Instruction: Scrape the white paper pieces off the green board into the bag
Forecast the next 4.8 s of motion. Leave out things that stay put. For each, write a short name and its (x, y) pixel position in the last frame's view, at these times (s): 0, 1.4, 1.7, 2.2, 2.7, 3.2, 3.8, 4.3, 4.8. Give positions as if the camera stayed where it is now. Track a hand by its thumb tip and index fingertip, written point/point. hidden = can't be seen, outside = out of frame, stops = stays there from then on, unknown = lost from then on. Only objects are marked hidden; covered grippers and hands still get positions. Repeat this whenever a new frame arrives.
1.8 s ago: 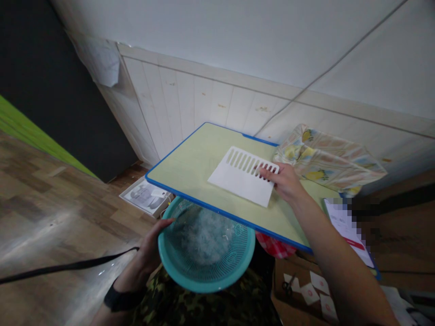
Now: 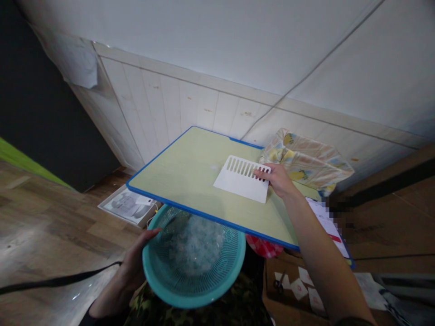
white slotted plastic scraper: (243, 179) (242, 178) (236, 180) (241, 190) (240, 193) (241, 185) (236, 188) (242, 185) (232, 190)
right hand: (255, 173)/(257, 175) (254, 174)/(255, 174) (247, 175)/(249, 176) (252, 183)/(253, 183) (250, 186)/(250, 186) (251, 181)/(253, 181) (247, 183)/(249, 184) (251, 181)/(254, 181) (241, 190)/(245, 191)

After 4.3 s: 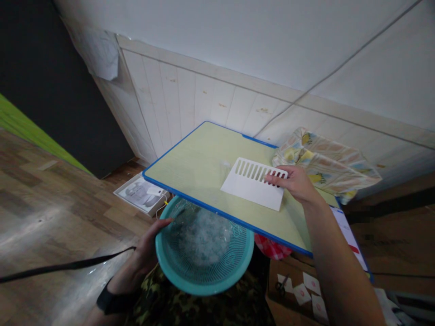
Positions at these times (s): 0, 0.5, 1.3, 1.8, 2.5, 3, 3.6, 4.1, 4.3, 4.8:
white slotted plastic scraper: (255, 183) (245, 187) (254, 209) (255, 207) (247, 201) (254, 196) (252, 206) (257, 164) (255, 166) (243, 165)
right hand: (266, 180)/(268, 180) (256, 189)/(258, 190) (268, 211)/(269, 213) (269, 209)/(271, 211) (260, 202)/(262, 205) (265, 199)/(268, 200) (265, 206)/(269, 210) (266, 163)/(268, 164) (264, 166)/(267, 167) (253, 164)/(255, 166)

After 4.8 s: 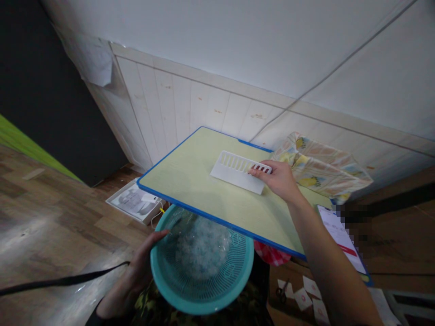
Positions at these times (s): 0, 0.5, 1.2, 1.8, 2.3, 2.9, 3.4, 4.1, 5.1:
white slotted plastic scraper: (240, 171) (242, 174) (258, 185) (260, 190) (255, 212) (255, 215) (256, 192) (235, 176) (252, 180)
right hand: (250, 171)/(252, 172) (255, 174)/(256, 174) (271, 185)/(271, 183) (274, 194)/(273, 192) (269, 216)/(266, 216) (269, 216)/(270, 219) (271, 197)/(272, 195) (247, 178)/(246, 178) (266, 180)/(265, 179)

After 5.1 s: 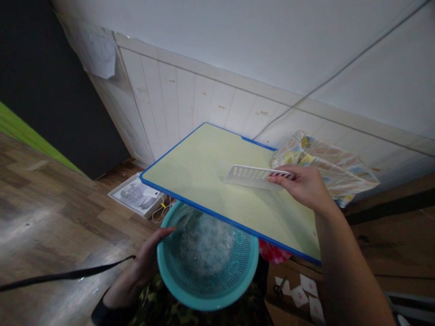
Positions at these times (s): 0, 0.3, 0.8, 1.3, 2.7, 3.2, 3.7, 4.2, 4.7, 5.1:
white slotted plastic scraper: (256, 177) (253, 181) (252, 194) (253, 210) (244, 180) (242, 168) (238, 169) (235, 180) (235, 188) (234, 204)
right hand: (270, 178)/(269, 177) (267, 184)/(265, 183) (263, 198)/(262, 197) (268, 216)/(266, 216) (258, 187)/(255, 186) (252, 171)/(252, 170) (248, 173)/(248, 172) (248, 184)/(245, 183) (249, 192)/(247, 191) (248, 206)/(245, 206)

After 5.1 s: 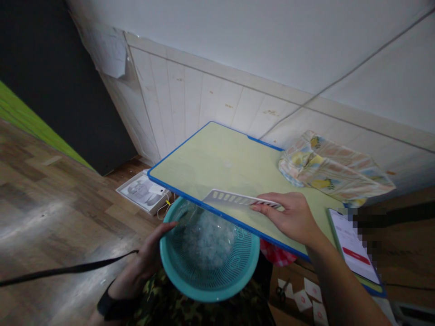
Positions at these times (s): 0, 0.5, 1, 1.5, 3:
white slotted plastic scraper: (240, 203) (247, 201) (256, 212) (245, 160) (255, 171)
right hand: (255, 206)/(251, 206) (262, 206)/(260, 206) (272, 217)/(270, 218) (255, 160)/(254, 160) (266, 170)/(267, 171)

